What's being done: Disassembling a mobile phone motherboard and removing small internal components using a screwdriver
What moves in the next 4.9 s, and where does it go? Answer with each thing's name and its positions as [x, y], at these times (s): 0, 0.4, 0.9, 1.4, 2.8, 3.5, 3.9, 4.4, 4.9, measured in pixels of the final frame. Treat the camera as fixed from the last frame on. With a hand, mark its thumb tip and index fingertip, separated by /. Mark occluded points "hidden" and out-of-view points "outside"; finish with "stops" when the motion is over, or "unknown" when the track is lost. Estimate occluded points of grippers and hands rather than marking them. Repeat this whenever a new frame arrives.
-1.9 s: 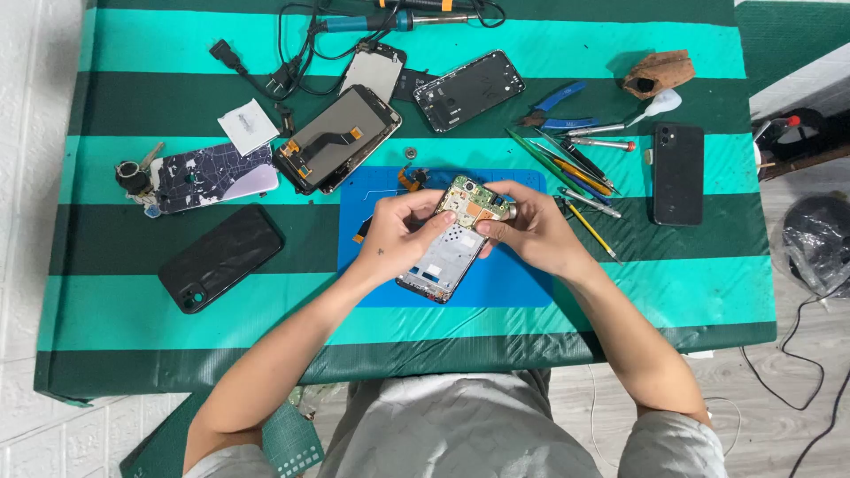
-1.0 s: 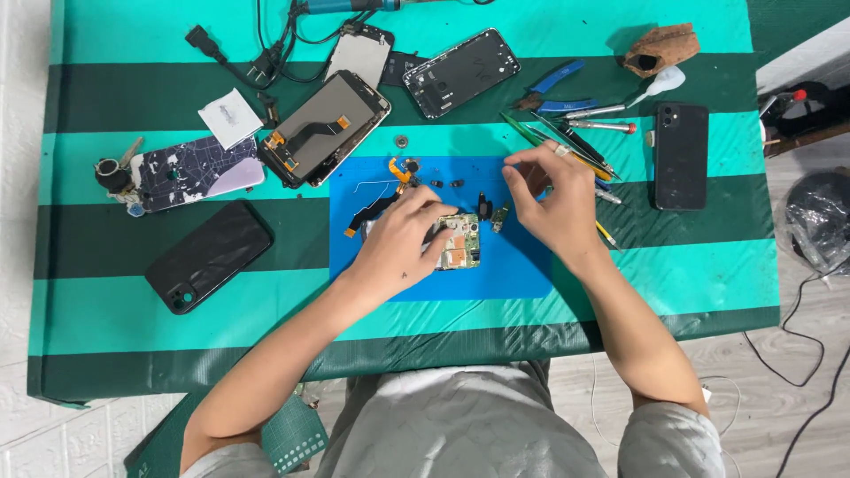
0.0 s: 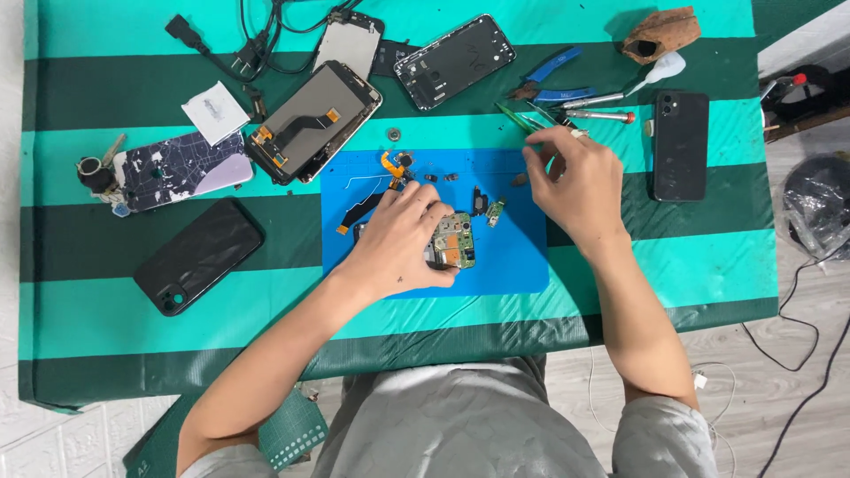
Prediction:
small black speaker module: [478, 202] [478, 202] [480, 203] [483, 197] [489, 186] [480, 200] [470, 219] stops
left hand: [451, 271]/[448, 217] [447, 255]/[443, 206] [451, 254]/[451, 192] [454, 254]/[454, 189] [455, 253]/[454, 190] [469, 249]/[459, 185] [468, 226]/[465, 209] stops
right hand: [532, 151]/[529, 145] [507, 169]/[501, 161] [483, 200]/[481, 198] [498, 188]/[496, 186] [502, 188]/[485, 167] [497, 199]/[487, 171] [489, 216]/[480, 189] stops

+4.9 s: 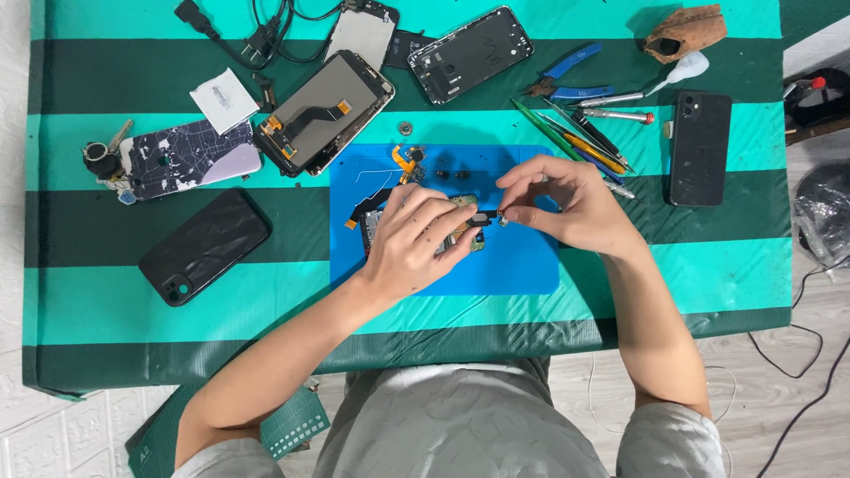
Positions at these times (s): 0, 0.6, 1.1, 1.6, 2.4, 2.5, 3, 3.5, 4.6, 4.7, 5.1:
right hand: [504, 214]/[497, 188] [505, 214]/[498, 188] [506, 211]/[499, 187] [505, 212]/[497, 188] [495, 211]/[491, 206] [495, 209]/[493, 205] [497, 209]/[495, 205] [488, 226]/[487, 206] [495, 224]/[490, 211] [496, 222]/[490, 210] [488, 223]/[482, 199]

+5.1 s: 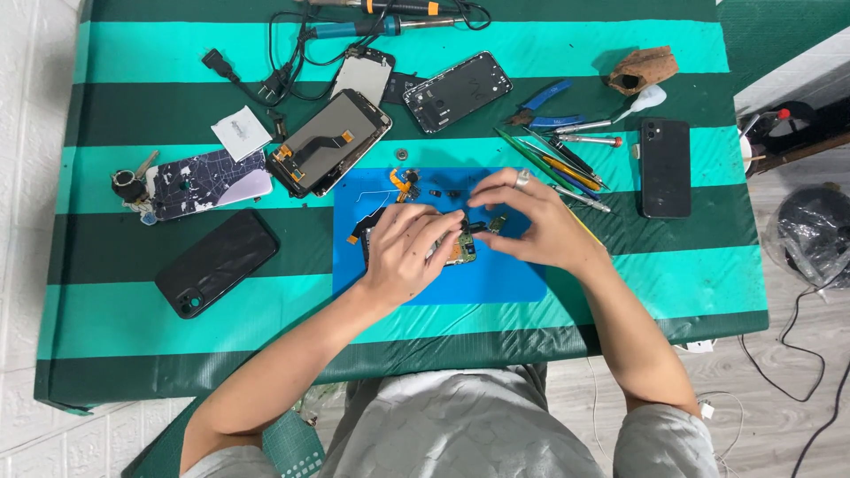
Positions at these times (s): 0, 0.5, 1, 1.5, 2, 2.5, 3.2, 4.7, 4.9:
small black speaker module: [474, 224] [467, 221] [469, 217] [480, 207] stops
left hand: [458, 227]/[465, 212] [455, 225]/[460, 211] [450, 223]/[456, 210] [443, 220]/[453, 198] [448, 263]/[461, 188] [448, 272]/[452, 197] [449, 277]/[452, 200] [452, 267]/[447, 203] [453, 268]/[447, 202]
right hand: [474, 229]/[467, 208] [469, 226]/[474, 228] [483, 203]/[474, 217] [479, 211]/[482, 204] [482, 195]/[480, 186] [502, 349]/[536, 359] [435, 309]/[438, 330] [572, 196]/[574, 195] [587, 179]/[583, 174]

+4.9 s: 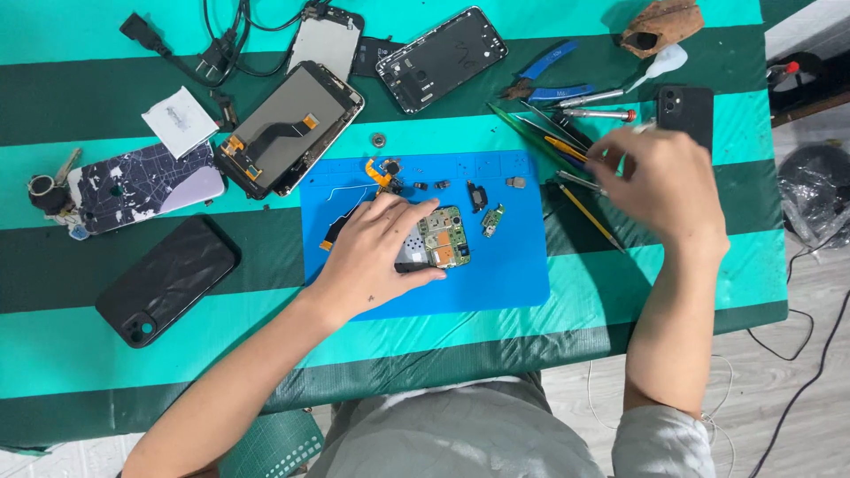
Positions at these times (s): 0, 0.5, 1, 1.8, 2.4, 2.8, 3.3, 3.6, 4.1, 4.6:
open phone frame with green motherboard: [410, 243] [411, 243] [411, 243] [404, 245] stops
black precision screwdriver: [575, 133] [576, 131] [594, 112] [524, 160] [520, 155] [533, 151] [488, 208] [497, 210] [493, 232] [485, 244]
left hand: [444, 278]/[435, 202] [440, 269]/[438, 204] [440, 269]/[436, 202] [440, 272]/[436, 205] [440, 273]/[435, 206] [445, 273]/[440, 210] [445, 257]/[441, 253] [439, 252]/[440, 255] [439, 256]/[434, 251] [435, 255]/[435, 248]
right hand: [598, 166]/[593, 160] [588, 140]/[582, 128] [611, 126]/[616, 102] [512, 179]/[520, 127] [511, 160]/[523, 129] [513, 168]/[553, 117] [470, 230]/[495, 172] [477, 232]/[503, 176] [472, 250]/[499, 196] [461, 257]/[483, 216]

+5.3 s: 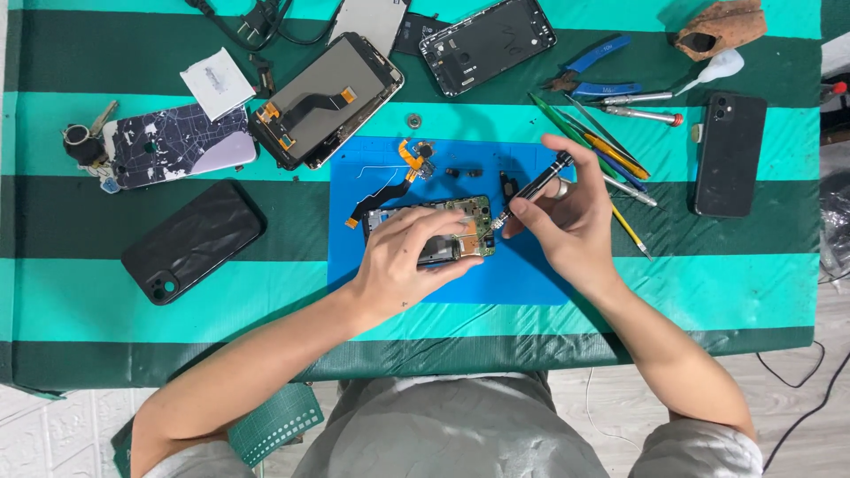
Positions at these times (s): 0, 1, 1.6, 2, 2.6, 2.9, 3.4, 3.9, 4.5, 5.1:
black precision screwdriver: [534, 189] [518, 185] [508, 187] stops
right hand: [514, 205]/[544, 139] [506, 192]/[528, 146] [492, 190]/[491, 156] [495, 189]/[486, 160] [494, 192]/[491, 156] [490, 189]/[499, 149] [490, 191]/[486, 163] [484, 192]/[492, 164] [483, 190]/[488, 165] [488, 188]/[493, 160]

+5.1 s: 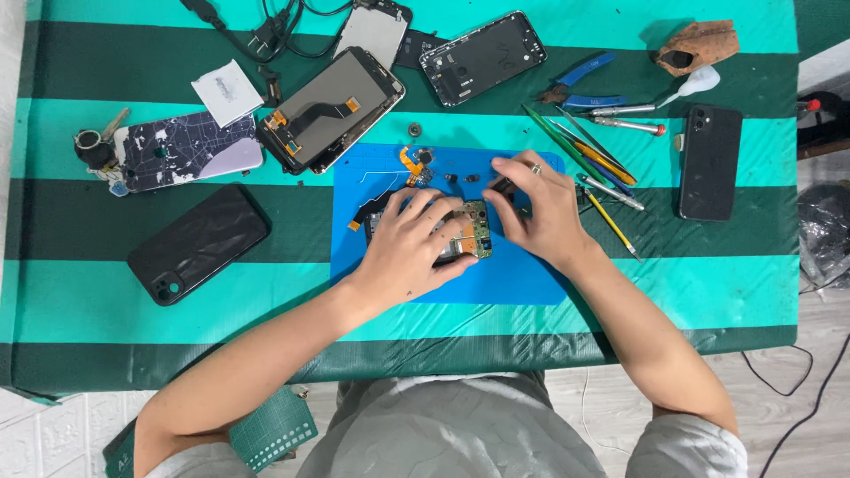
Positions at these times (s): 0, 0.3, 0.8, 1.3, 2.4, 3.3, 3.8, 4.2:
black precision screwdriver: [503, 187] [501, 190] [501, 192] [502, 187] [500, 192] [498, 190] [497, 191] [567, 141]
right hand: [486, 189]/[491, 162] [483, 189]/[481, 167] [482, 193]/[486, 171] [487, 189]/[488, 158] [481, 190]/[485, 165] [486, 189]/[486, 160] [481, 192]/[486, 161] [550, 146]/[596, 102]

